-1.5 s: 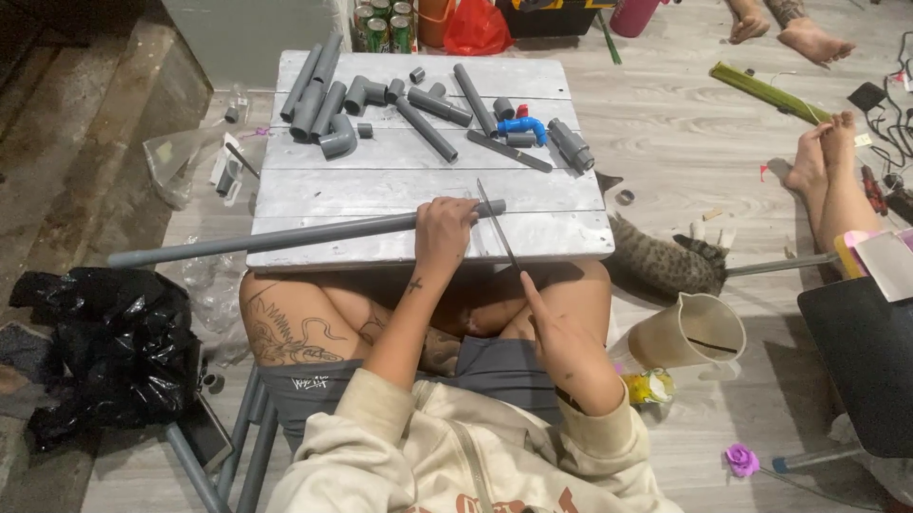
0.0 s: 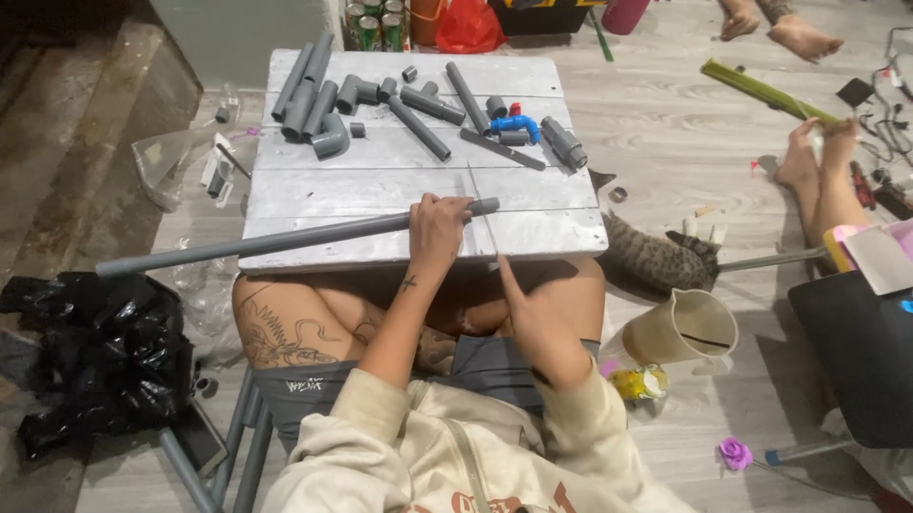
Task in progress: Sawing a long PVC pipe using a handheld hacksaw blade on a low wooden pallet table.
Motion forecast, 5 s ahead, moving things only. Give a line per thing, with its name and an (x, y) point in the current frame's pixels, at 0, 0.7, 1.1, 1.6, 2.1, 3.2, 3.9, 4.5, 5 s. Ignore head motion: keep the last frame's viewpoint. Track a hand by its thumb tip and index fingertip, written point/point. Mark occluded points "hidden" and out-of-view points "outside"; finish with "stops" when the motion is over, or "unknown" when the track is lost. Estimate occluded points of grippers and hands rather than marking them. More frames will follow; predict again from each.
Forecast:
long hacksaw blade: (485, 217) (494, 234) (487, 221) (486, 209) (484, 204) (482, 207) (485, 210) (482, 205) (480, 203)
right hand: (522, 316)/(503, 261) (535, 324)/(518, 274) (532, 307)/(512, 246) (509, 274)/(505, 292) (524, 298)/(505, 240) (520, 287)/(509, 238) (517, 293)/(508, 247) (514, 294)/(504, 246) (507, 287)/(499, 239)

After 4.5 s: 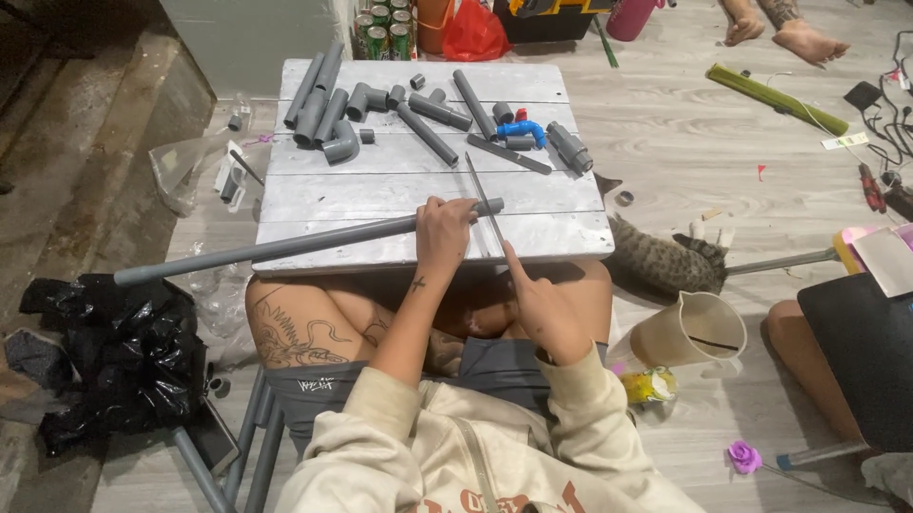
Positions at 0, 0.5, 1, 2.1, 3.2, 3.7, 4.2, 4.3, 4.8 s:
long hacksaw blade: (489, 208) (487, 206) (487, 207) (496, 227) (498, 227) (501, 234) (500, 233) (498, 231) (494, 223)

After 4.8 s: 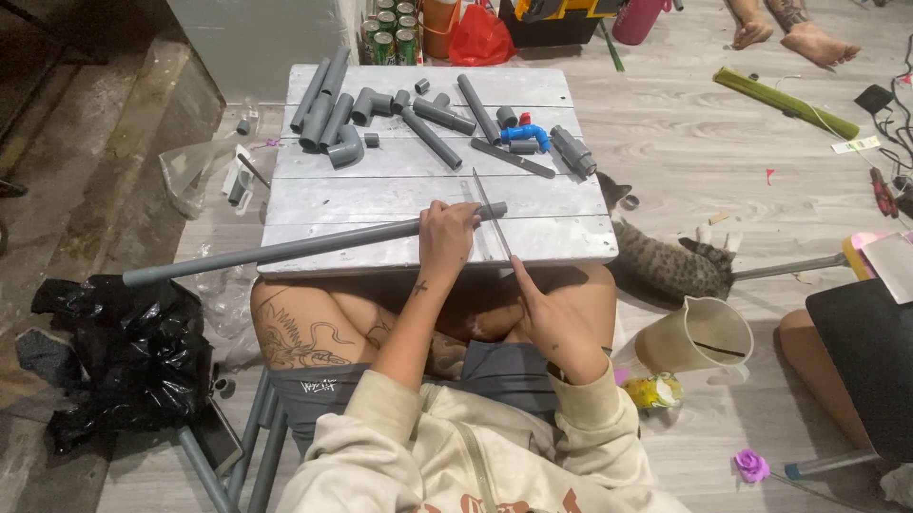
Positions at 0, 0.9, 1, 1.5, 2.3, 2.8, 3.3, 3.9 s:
right hand: (530, 300)/(520, 255) (522, 303)/(514, 261) (522, 302)/(514, 261) (518, 306)/(512, 263) (517, 311)/(512, 262) stops

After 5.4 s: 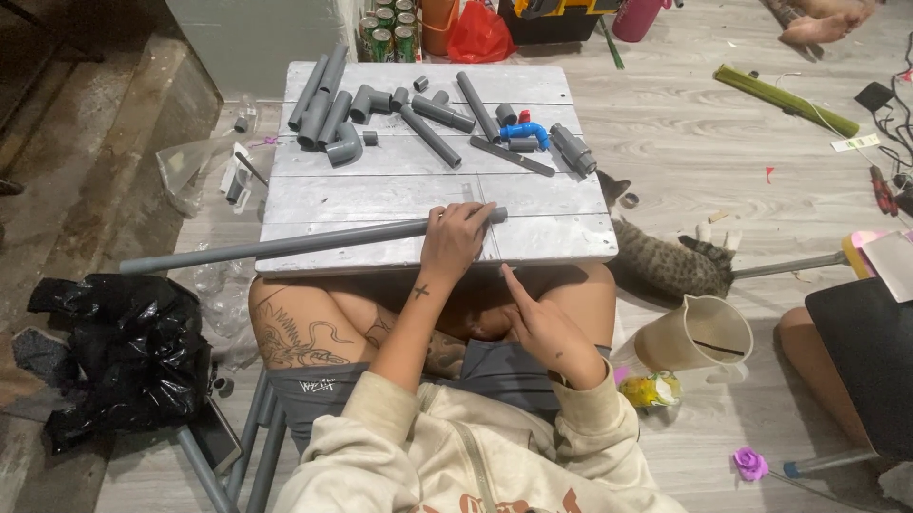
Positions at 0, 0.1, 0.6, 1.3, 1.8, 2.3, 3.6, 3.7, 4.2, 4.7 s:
long hacksaw blade: (495, 245) (494, 245) (501, 250) (499, 258) (503, 261) (503, 259) (523, 229) (520, 222) (539, 225) (553, 234)
left hand: (482, 223)/(495, 203) (482, 223)/(496, 203) (491, 225)/(498, 211) (492, 227)/(496, 211) (493, 228)/(497, 211) (489, 225)/(497, 210) (483, 222)/(486, 196) (481, 222)/(484, 199) (480, 219)/(482, 208) (469, 231)/(478, 223)
right hand: (511, 310)/(504, 265) (510, 309)/(505, 264) (521, 331)/(527, 274) (582, 311)/(609, 285) (616, 314)/(607, 325) (572, 313)/(578, 289) (539, 265)/(527, 252) (540, 262)/(528, 250) (551, 258)/(557, 234) (597, 279)/(598, 259)

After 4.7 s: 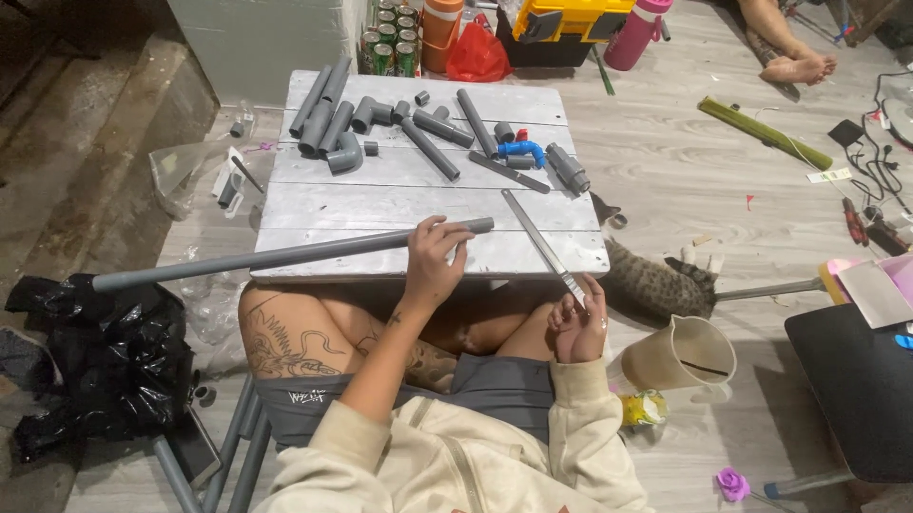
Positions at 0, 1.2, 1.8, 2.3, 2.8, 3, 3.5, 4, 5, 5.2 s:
long gray PVC pipe: (294, 255) (296, 249) (302, 237) (305, 232) (306, 232) (307, 231) (306, 230) (307, 230) (298, 229) (294, 228)
long hacksaw blade: (545, 249) (527, 235) (501, 232) (497, 229) (498, 233) (499, 233) (497, 233) (501, 234) (516, 249) (516, 249)
left hand: (463, 243)/(472, 236) (301, 220)/(291, 217) (298, 210)/(295, 210) (303, 214)/(299, 211) (302, 217)/(301, 212) (302, 217)/(300, 212) (302, 215)/(299, 211) (301, 216)/(294, 211) (301, 213)/(275, 203) (293, 210)/(271, 201)
right hand: (586, 295)/(588, 275) (584, 267)/(614, 252) (565, 245)/(578, 238) (559, 240)/(574, 227) (556, 240)/(571, 227) (555, 242)/(572, 227) (557, 243)/(573, 228) (560, 243)/(574, 229) (584, 235)/(590, 253) (581, 239)/(588, 258)

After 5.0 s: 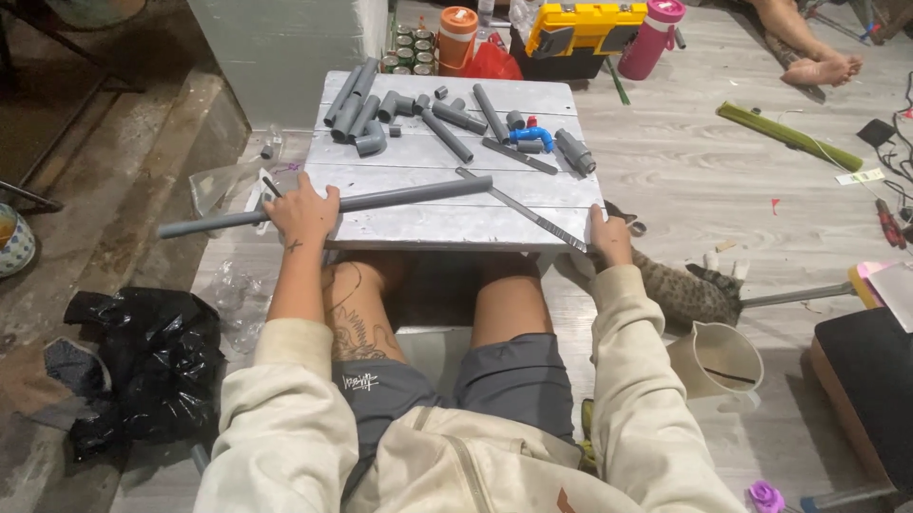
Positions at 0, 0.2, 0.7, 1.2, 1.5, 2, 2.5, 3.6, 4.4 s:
long gray PVC pipe: (327, 208) (323, 207) (317, 210) (314, 213) (308, 209) (307, 208) (316, 207) (321, 232) (356, 288)
low white wooden table: (451, 164) (449, 163) (455, 168) (453, 166) (454, 162) (457, 159) (458, 158) (457, 165) (457, 140)
left hand: (329, 188)/(306, 181) (323, 186)/(303, 180) (319, 190)/(307, 185) (318, 190)/(304, 184) (315, 184)/(301, 177) (312, 183)/(300, 178) (318, 180)/(299, 172) (327, 295)/(317, 292) (358, 307)/(349, 317)
right hand: (593, 206)/(601, 226) (589, 205)/(598, 227) (590, 217)/(603, 239) (599, 223)/(600, 250) (603, 223)/(604, 247) (609, 219)/(613, 241) (608, 220)/(612, 240) (612, 221)/(617, 237) (504, 226)/(508, 187)

